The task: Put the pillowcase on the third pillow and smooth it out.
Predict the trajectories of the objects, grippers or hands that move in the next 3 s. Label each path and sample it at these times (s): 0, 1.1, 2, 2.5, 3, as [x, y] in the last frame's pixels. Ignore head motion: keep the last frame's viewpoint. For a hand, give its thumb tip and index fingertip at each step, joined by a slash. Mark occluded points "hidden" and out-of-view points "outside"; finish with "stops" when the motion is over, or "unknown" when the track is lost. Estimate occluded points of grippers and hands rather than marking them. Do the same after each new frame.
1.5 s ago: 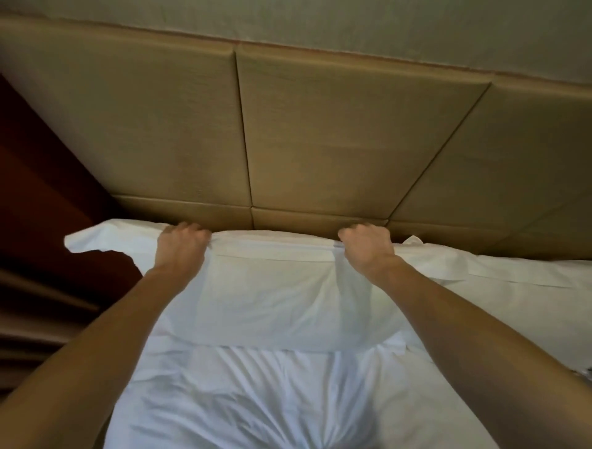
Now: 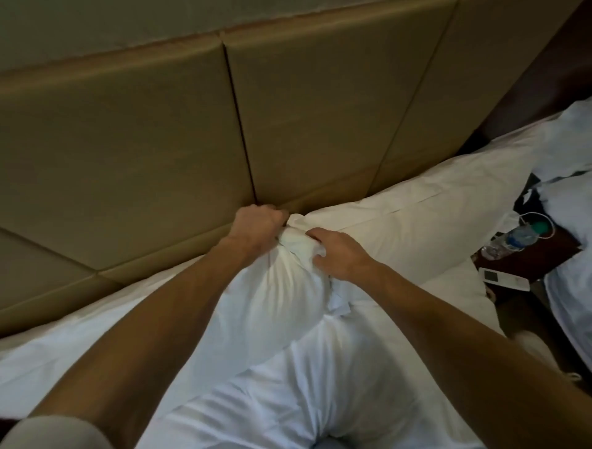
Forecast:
white pillow in pillowcase: [217, 333] [167, 357] [152, 345] [172, 339] [229, 300]
left hand: [276, 228]/[281, 223] [97, 330]/[102, 313] [36, 341]/[27, 331] [101, 334]/[78, 314] [280, 247]/[263, 235]
right hand: [310, 254]/[309, 230] [184, 284]/[178, 283] [181, 266]/[170, 272] [179, 268]/[171, 271] [321, 217]/[313, 213]

